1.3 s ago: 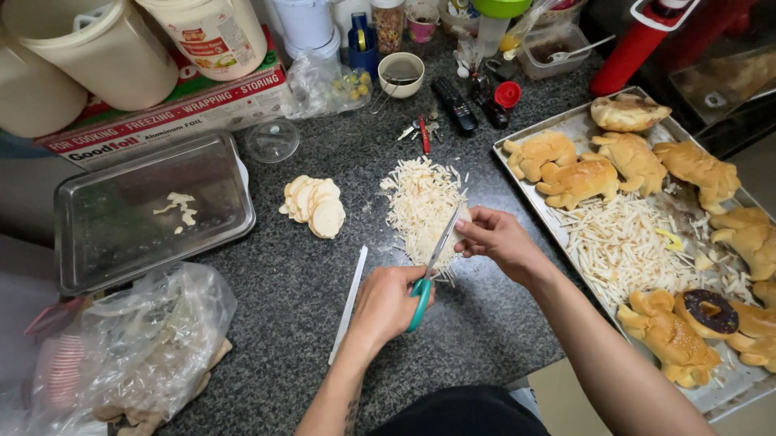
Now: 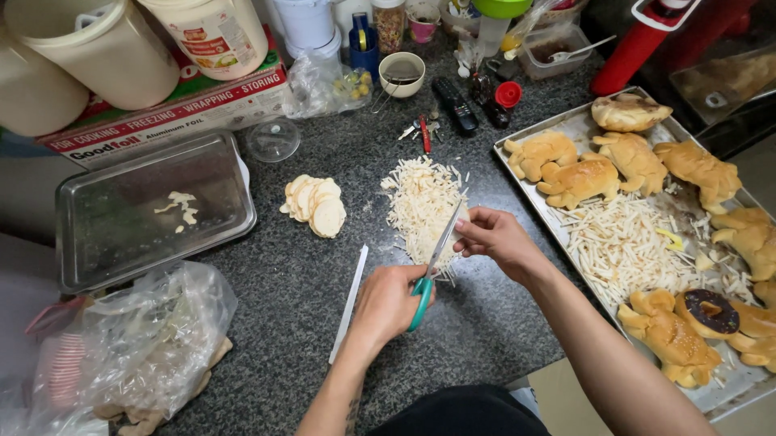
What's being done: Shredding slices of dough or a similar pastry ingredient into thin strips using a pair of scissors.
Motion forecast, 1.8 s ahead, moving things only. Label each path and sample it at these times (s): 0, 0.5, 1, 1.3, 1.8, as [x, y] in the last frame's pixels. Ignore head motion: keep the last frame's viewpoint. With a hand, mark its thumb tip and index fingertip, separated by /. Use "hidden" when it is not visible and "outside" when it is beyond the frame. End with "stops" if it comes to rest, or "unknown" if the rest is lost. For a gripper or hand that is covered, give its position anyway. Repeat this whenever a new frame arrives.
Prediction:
left hand: [434, 295]/[428, 297] [431, 295]/[422, 271] [429, 297]/[427, 293] [431, 294]/[431, 293] [428, 294]/[421, 272]

